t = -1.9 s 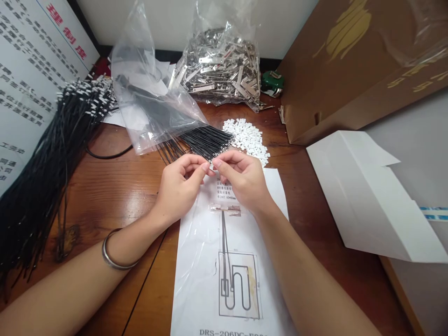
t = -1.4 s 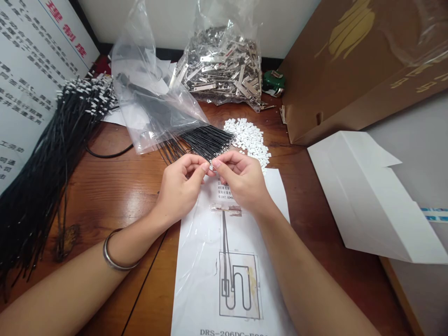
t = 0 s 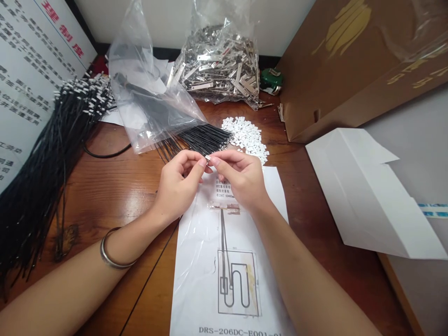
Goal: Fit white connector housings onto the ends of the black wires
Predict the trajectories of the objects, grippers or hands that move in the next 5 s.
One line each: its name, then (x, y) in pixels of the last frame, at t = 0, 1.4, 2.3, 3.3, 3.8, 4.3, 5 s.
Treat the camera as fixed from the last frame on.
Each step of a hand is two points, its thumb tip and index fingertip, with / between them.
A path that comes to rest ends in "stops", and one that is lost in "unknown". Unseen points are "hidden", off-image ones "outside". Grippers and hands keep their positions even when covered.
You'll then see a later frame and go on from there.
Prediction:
thin black wire: (166, 246) (167, 247) (167, 248) (60, 212) hidden hidden hidden
small white connector housing: (209, 160) (209, 159) (210, 166) (91, 120) hidden hidden hidden
left hand: (208, 159)/(205, 164) (208, 159)/(204, 164) (208, 161)/(206, 165) (81, 123)/(87, 113) (100, 183)/(84, 209) (85, 183)/(75, 200) (184, 151)/(183, 152)
right hand: (209, 160)/(207, 161) (210, 159)/(208, 161) (209, 161)/(208, 162) (264, 128)/(248, 133) (256, 126)/(239, 136) (237, 134)/(232, 141) (224, 142)/(222, 146)

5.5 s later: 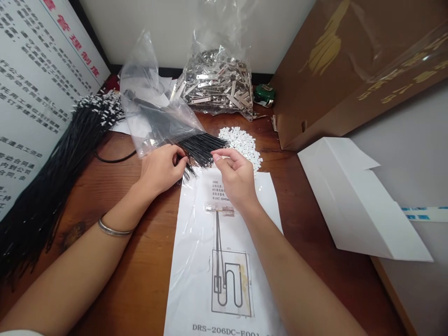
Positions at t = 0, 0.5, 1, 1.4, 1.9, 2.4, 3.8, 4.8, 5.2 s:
left hand: (185, 159)/(185, 160) (186, 160)/(185, 163) (191, 166)/(190, 167) (192, 165)/(191, 167) (194, 165)/(194, 166) (182, 163)/(190, 156) (188, 162)/(190, 161) (192, 158)/(191, 161) (201, 170)/(200, 171)
right hand: (213, 154)/(212, 156) (208, 160)/(206, 161) (200, 169)/(194, 162) (199, 173)/(188, 157) (197, 173)/(187, 157) (197, 173)/(190, 157) (199, 171)/(193, 158) (205, 168)/(199, 162) (205, 170)/(195, 164)

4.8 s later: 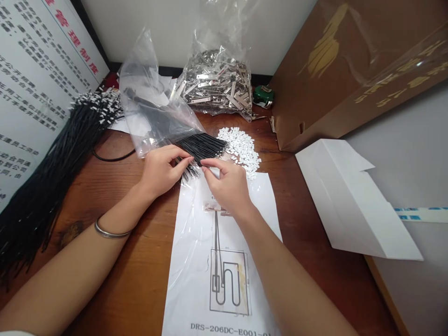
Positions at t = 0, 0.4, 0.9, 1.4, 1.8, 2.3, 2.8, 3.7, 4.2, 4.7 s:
thin black wire: hidden hidden hidden hidden hidden (174, 147) (183, 156) (203, 169) (194, 166) (194, 164)
left hand: (191, 157)/(191, 160) (201, 169)/(199, 170) (201, 169)/(201, 168) (200, 170)/(200, 149) (189, 162)/(193, 161) (194, 165)/(198, 160) (190, 161)/(194, 159) (200, 169)/(203, 164) (198, 164)/(201, 165) (199, 167)/(199, 159)
right hand: (205, 168)/(198, 162) (204, 170)/(195, 164) (202, 169)/(192, 166) (198, 170)/(191, 161) (200, 166)/(192, 162) (201, 164)/(193, 162) (211, 160)/(203, 163) (260, 153)/(258, 157) (216, 162)/(206, 156) (261, 133)/(245, 141)

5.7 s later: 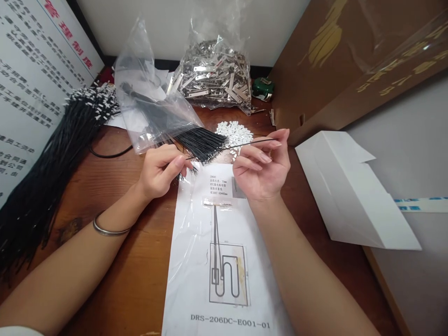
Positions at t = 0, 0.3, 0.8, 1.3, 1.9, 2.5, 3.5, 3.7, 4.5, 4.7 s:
thin black wire: (213, 153) (229, 190) (188, 225) (174, 251) (161, 243) (159, 243) (155, 243) (155, 243) (148, 240) (146, 241)
left hand: (184, 158)/(192, 174) (147, 134)/(189, 161) (187, 147)/(203, 169) (202, 161)/(199, 169) (203, 173)/(193, 183) (201, 171)/(195, 181) (202, 168)/(198, 179) (201, 168)/(197, 180) (200, 165)/(197, 178) (208, 162)/(203, 169)
right hand: (289, 129)/(266, 128) (286, 130)/(263, 153) (203, 189)/(198, 207) (180, 206)/(183, 220) (201, 156)/(200, 158) (202, 157)/(202, 158) (199, 156)/(202, 171) (199, 154)/(204, 170) (201, 154)/(197, 153) (202, 154)/(197, 153)

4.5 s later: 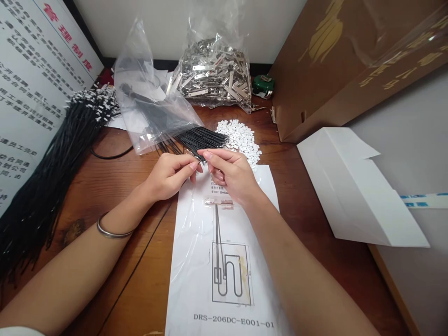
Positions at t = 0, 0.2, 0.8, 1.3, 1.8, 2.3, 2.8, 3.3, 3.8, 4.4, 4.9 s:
left hand: (201, 165)/(198, 178) (209, 161)/(204, 169) (214, 162)/(207, 166) (216, 163)/(206, 167) (214, 160)/(206, 163) (210, 161)/(204, 165) (213, 161)/(202, 166) (211, 162)/(203, 167) (210, 159)/(203, 168) (215, 156)/(206, 166) (209, 155)/(207, 167)
right hand: (201, 153)/(197, 153) (203, 153)/(197, 153) (207, 156)/(206, 155) (204, 156)/(204, 156) (204, 155)/(206, 157) (205, 155)/(208, 157) (203, 157)/(205, 157) (204, 153)/(206, 157) (203, 156)/(205, 159) (204, 158)/(203, 156) (204, 152)/(205, 153)

